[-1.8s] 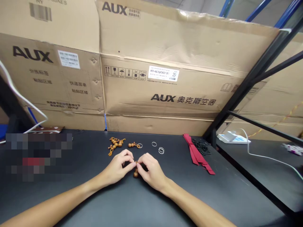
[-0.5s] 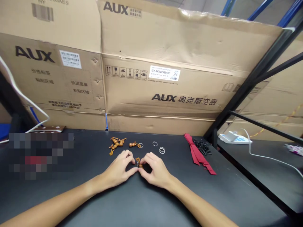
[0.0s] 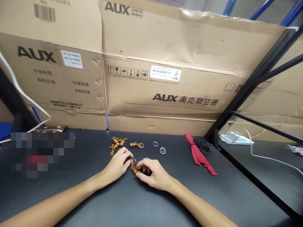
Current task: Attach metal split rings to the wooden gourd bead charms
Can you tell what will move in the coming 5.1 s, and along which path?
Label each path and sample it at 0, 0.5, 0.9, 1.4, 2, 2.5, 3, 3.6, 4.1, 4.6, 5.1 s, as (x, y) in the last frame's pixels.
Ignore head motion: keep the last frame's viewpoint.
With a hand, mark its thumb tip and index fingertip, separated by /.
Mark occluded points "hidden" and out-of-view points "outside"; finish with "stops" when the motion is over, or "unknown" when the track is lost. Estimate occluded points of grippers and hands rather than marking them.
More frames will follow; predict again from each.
wooden gourd bead charm: (134, 168) (134, 170) (137, 148) stops
metal split ring: (134, 161) (138, 163) (146, 151) (145, 148) stops
wooden gourd bead charm: (115, 147) (115, 147) (115, 147) (115, 147) (115, 147) (115, 147) (115, 147) (119, 147) (125, 155) (130, 160) (132, 162)
metal split ring: (156, 144) (156, 144) (156, 144) (156, 144) (156, 144) (156, 144) (156, 144) (156, 144) (155, 151) (144, 164) (145, 169)
left hand: (131, 158)/(133, 159) (135, 171)/(137, 161) (130, 154)/(133, 148) (134, 172)/(139, 159) (132, 180)/(137, 158) (129, 182)/(135, 161) (129, 175)/(133, 162) (126, 162)/(127, 158) (123, 159)/(127, 155) (124, 161)/(133, 159) (128, 162)/(135, 160)
right hand: (139, 172)/(137, 169) (141, 168)/(139, 165) (147, 154)/(146, 152) (145, 158)/(145, 148) (144, 179)/(140, 158) (146, 176)/(142, 159) (148, 168)/(145, 159) (157, 152)/(156, 152) (154, 155)/(153, 154) (146, 164)/(143, 160) (148, 164)/(147, 166)

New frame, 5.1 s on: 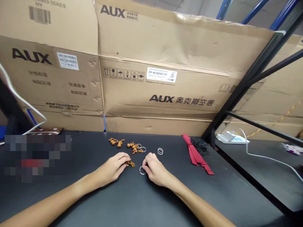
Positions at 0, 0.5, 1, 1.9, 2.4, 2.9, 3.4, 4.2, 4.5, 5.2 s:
wooden gourd bead charm: (129, 163) (128, 163) (129, 164) (131, 166) (131, 166) (129, 169) (131, 171) (128, 170) (129, 167) (130, 166)
metal split ring: (143, 170) (139, 166) (139, 166) (136, 166) (136, 168) (134, 168) (135, 168) (135, 170) (135, 171) (135, 174)
left hand: (125, 164)/(133, 161) (126, 164)/(131, 160) (127, 165)/(130, 167) (130, 165)/(129, 171) (129, 165)/(130, 171) (131, 169)/(131, 172) (131, 171)/(130, 172) (133, 172)/(129, 176) (133, 168)/(130, 173) (136, 169)/(130, 175)
right hand: (145, 165)/(144, 168) (142, 164)/(141, 166) (139, 168)/(140, 167) (138, 169)/(139, 170) (137, 170)/(138, 172) (138, 169)/(139, 174) (138, 169)/(139, 176) (139, 170)/(135, 174) (137, 170)/(137, 171) (135, 170)/(141, 171)

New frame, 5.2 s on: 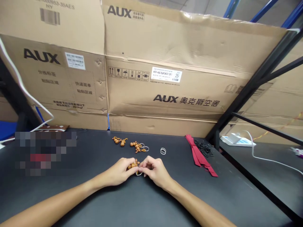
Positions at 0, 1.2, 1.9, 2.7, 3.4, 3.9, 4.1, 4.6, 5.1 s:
wooden gourd bead charm: (134, 165) (136, 161) (139, 163) stops
metal split ring: (139, 172) (141, 164) hidden hidden hidden hidden (139, 165) hidden hidden
left hand: (139, 167)/(133, 173) (139, 161)/(140, 163) (138, 161)/(136, 168) stops

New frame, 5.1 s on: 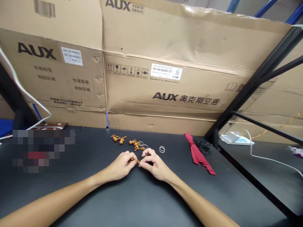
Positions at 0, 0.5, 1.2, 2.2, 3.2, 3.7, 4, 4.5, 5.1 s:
wooden gourd bead charm: (136, 161) (136, 162) (130, 166) (132, 160) (134, 146) stops
metal split ring: hidden hidden (135, 163) (140, 160) (141, 147) stops
left hand: (136, 160)/(136, 165) (139, 162)/(138, 166) (138, 157)/(135, 162) (137, 164)/(138, 161) (123, 173)/(128, 154) (124, 173)/(128, 154) (124, 173)/(130, 155) (131, 164)/(133, 148) (129, 167)/(133, 150)
right hand: (139, 164)/(140, 168) (139, 165)/(140, 169) (139, 168)/(138, 170) (141, 161)/(140, 163) (144, 171)/(144, 153) (144, 170)/(144, 152) (144, 173)/(142, 155) (140, 163)/(141, 150) (141, 165)/(142, 150)

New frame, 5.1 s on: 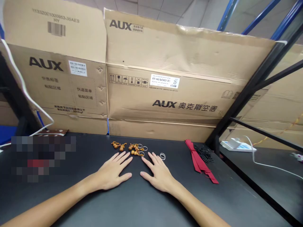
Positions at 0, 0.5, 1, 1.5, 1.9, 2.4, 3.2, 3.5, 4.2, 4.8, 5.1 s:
wooden gourd bead charm: (122, 148) (123, 145) (127, 160) (129, 169) (126, 166) (126, 165) (129, 165) (132, 165) (133, 167) stops
metal split ring: (162, 157) (162, 157) (162, 157) (155, 160) (149, 163) (149, 169) (141, 165) (140, 164) (140, 166) stops
left hand: (130, 175)/(133, 158) (127, 164)/(129, 151) (127, 168)/(130, 167) (126, 170)/(133, 169) (127, 168)/(129, 165) (127, 167)/(129, 165) (129, 165)/(134, 164) (130, 165)/(134, 165) (134, 169)/(136, 169) stops
right hand: (142, 173)/(143, 158) (142, 174)/(143, 158) (143, 174)/(147, 157) (144, 176)/(142, 165) (150, 165)/(149, 162) (150, 167)/(149, 167) (143, 165)/(141, 163) (142, 164)/(142, 166) (141, 166)/(142, 170) (140, 169)/(142, 173) (140, 171)/(143, 175)

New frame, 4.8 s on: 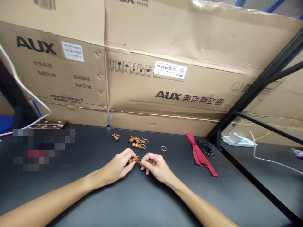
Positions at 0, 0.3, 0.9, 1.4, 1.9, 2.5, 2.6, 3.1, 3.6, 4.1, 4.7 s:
wooden gourd bead charm: (134, 160) (134, 160) (135, 164) (135, 165) (136, 165) (138, 168) (137, 167) (133, 175) (132, 174) stops
metal split ring: (141, 160) (140, 160) (140, 166) (140, 169) (143, 160) (141, 160) (141, 160) (141, 162) (140, 165) (139, 167) (140, 167)
left hand: (134, 162)/(137, 161) (134, 163)/(137, 162) (134, 166)/(139, 167) (135, 166)/(139, 168) (135, 169)/(140, 171) (138, 167)/(139, 165) (138, 168)/(139, 168) (139, 167)/(136, 174) (136, 169)/(135, 173) stops
right hand: (141, 161)/(143, 165) (140, 163)/(143, 167) (141, 163)/(141, 161) (142, 165)/(139, 167) (145, 158)/(145, 161) (144, 159)/(145, 163) (143, 159)/(145, 164) (142, 165)/(136, 164) (142, 161)/(140, 165) (142, 165)/(140, 170) (143, 165)/(142, 169)

